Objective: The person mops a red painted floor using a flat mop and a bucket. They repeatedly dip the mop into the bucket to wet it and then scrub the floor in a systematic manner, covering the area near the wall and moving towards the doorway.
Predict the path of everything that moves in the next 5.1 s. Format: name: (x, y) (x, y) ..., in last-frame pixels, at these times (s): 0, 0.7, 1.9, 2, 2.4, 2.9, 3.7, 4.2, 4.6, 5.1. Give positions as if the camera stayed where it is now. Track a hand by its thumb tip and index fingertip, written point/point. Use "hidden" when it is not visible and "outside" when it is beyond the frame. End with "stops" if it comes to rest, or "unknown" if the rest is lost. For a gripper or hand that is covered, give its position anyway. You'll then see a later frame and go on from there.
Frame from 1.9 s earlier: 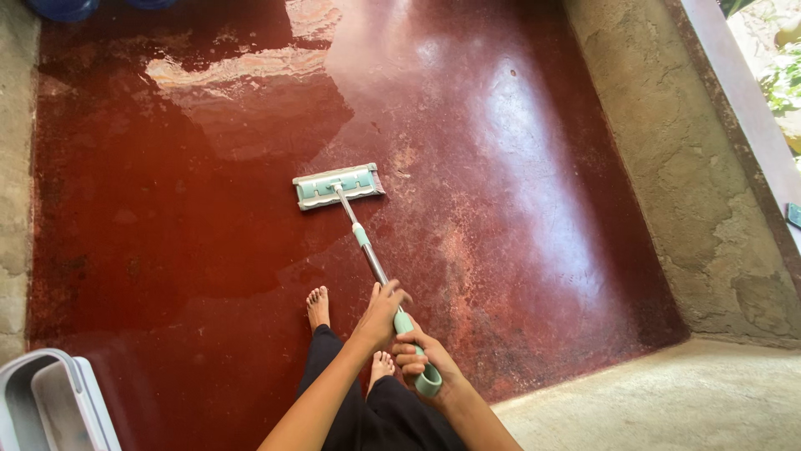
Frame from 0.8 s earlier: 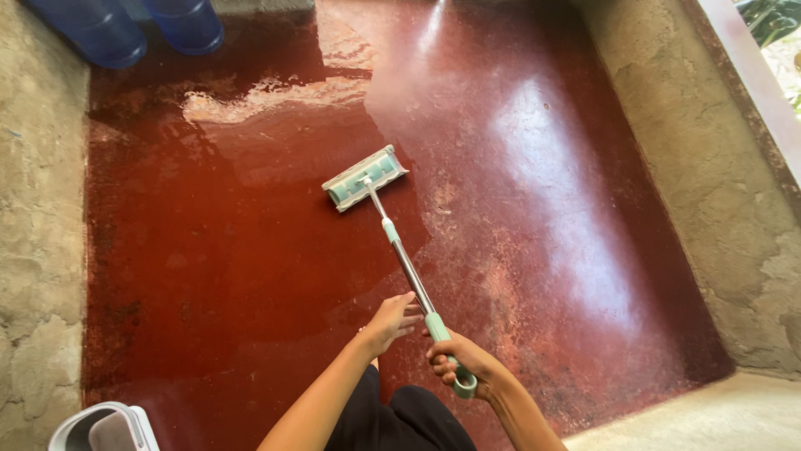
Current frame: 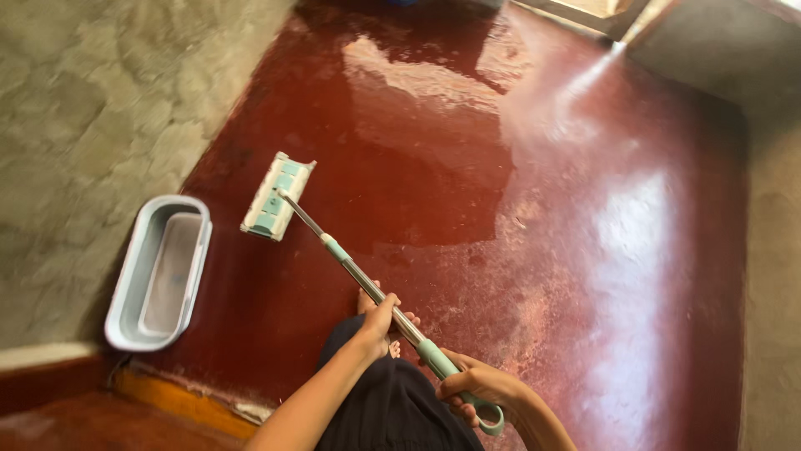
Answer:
mint green flat mop: (335, 249) (222, 302) (196, 280) (193, 280) (194, 280) (192, 287) (210, 287) (212, 303) (208, 309) (205, 302)
left hand: (397, 303)/(389, 295) (306, 308)/(313, 312) (274, 306)/(283, 312) (274, 303)/(283, 309) (275, 300)/(284, 307) (273, 305)/(282, 313) (285, 304)/(285, 309) (305, 321)/(301, 322) (308, 324)/(306, 326) (307, 326)/(307, 327)
right hand: (441, 393)/(420, 366) (361, 373)/(345, 362) (263, 370)/(259, 323) (267, 360)/(263, 315) (273, 359)/(268, 315) (268, 368)/(262, 322) (308, 361)/(305, 337) (335, 363)/(315, 337) (351, 375)/(326, 350) (356, 382)/(336, 354)

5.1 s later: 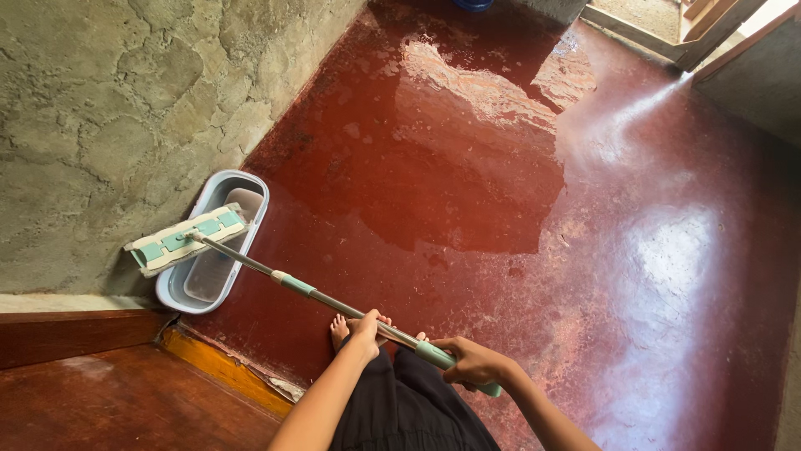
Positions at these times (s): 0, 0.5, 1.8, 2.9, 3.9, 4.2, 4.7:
mint green flat mop: (294, 283) (292, 284) (295, 282) (282, 293) (293, 279) (317, 269) (404, 237)
left hand: (379, 317)/(378, 317) (379, 313)/(378, 314) (375, 301)/(375, 303) (369, 308)/(372, 309) (370, 287)/(370, 292) (391, 288)/(390, 291) (454, 290)/(452, 292)
right hand: (450, 381)/(423, 350) (450, 378)/(423, 342) (455, 355)/(422, 323) (456, 359)/(422, 329) (455, 337)/(423, 306) (482, 345)/(447, 311) (542, 386)/(516, 334)

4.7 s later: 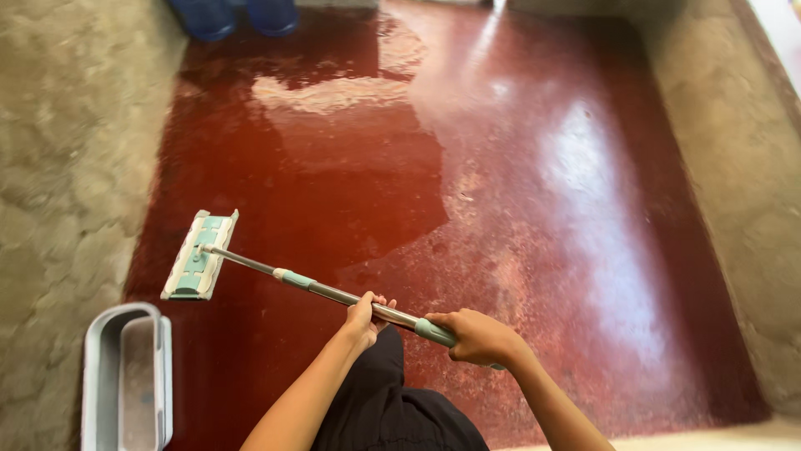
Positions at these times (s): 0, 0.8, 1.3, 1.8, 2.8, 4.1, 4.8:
mint green flat mop: (295, 279) (448, 171) (477, 157) (485, 115) (505, 71) (506, 85) (510, 47)
left hand: (379, 298)/(377, 301) (473, 241)/(474, 243) (493, 227)/(491, 238) (471, 196)/(472, 201) (474, 174)/(471, 178) (525, 165)/(524, 163) (531, 152)/(522, 151)
right hand: (458, 351)/(423, 316) (508, 281)/(507, 252) (502, 258)/(509, 225) (512, 212)/(505, 184) (538, 130)/(531, 111) (548, 160)/(548, 140) (552, 97)/(545, 90)

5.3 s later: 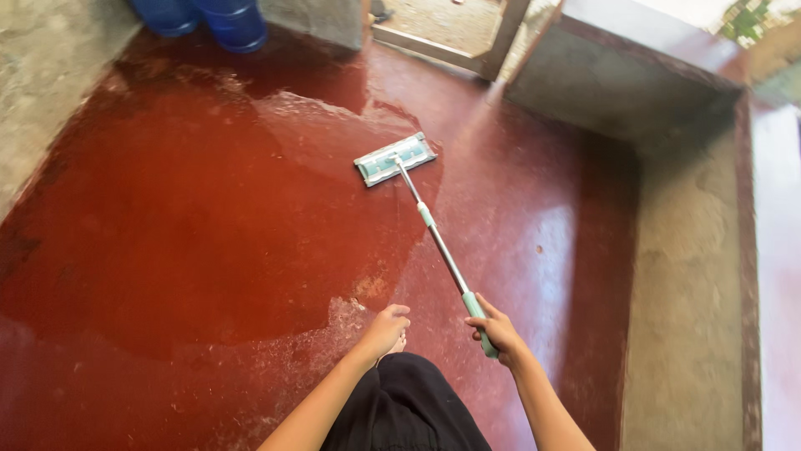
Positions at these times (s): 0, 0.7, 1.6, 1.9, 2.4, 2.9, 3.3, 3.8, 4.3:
mint green flat mop: (425, 215) (435, 249) (496, 180) (501, 156) (490, 142) (473, 86) (467, 50) (462, 30) (470, 71)
left hand: (407, 323)/(410, 311) (422, 341)/(427, 331) (511, 285)/(509, 276) (511, 276)/(507, 267) (488, 213)/(487, 208) (480, 189)/(478, 185) (494, 170)/(487, 168) (496, 176)/(486, 175) (481, 184)/(475, 182)
right hand: (467, 323)/(476, 294) (445, 396)/(466, 365) (535, 274)/(538, 252) (536, 240)/(538, 218) (544, 240)/(544, 218) (519, 155)/(515, 145) (496, 96)/(491, 93) (481, 55)/(486, 60) (518, 125)/(513, 114)

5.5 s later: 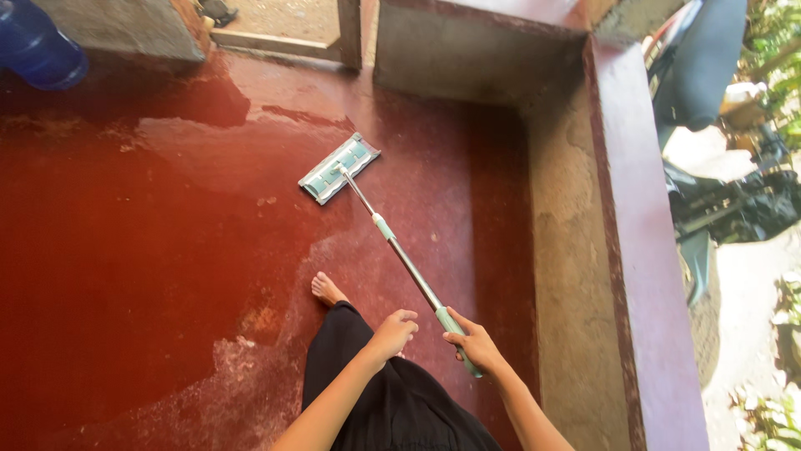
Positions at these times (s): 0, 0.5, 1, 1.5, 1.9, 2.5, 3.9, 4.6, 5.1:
mint green flat mop: (383, 227) (396, 254) (368, 187) (350, 106) (355, 73) (354, 93) (403, 240) (401, 148) (402, 111)
left hand: (415, 326)/(415, 315) (425, 350)/(426, 337) (401, 296)/(406, 286) (350, 227)/(351, 223) (331, 213)/(332, 212) (344, 221)/(347, 218) (428, 346)/(432, 350) (398, 249)/(402, 247) (369, 214)/(372, 213)
right hand: (443, 337)/(447, 307) (448, 373)/(455, 344) (408, 284)/(415, 260) (376, 172)/(378, 165) (389, 128)/(391, 125) (385, 159)/(391, 151) (441, 373)/(449, 351) (414, 231)/(422, 224) (404, 173)/(414, 168)

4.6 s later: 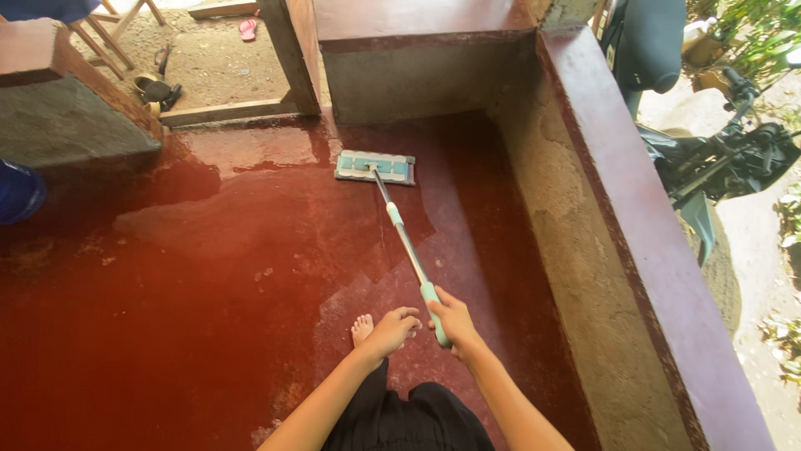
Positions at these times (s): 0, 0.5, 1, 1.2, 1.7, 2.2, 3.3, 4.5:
mint green flat mop: (394, 214) (386, 171) (388, 177) (387, 207) (379, 299) (408, 371) (390, 201) (414, 257)
left hand: (416, 322)/(419, 313) (377, 289)/(380, 282) (395, 277)/(396, 269) (407, 291)/(409, 278) (417, 393)/(435, 376) outside (386, 325)/(388, 313) (399, 358)/(404, 344)
right hand: (429, 302)/(434, 286) (403, 236)/(411, 224) (426, 247)/(428, 232) (431, 290)/(433, 271) (424, 424)/(427, 392) outside (412, 293)/(422, 261) (459, 377)/(467, 337)

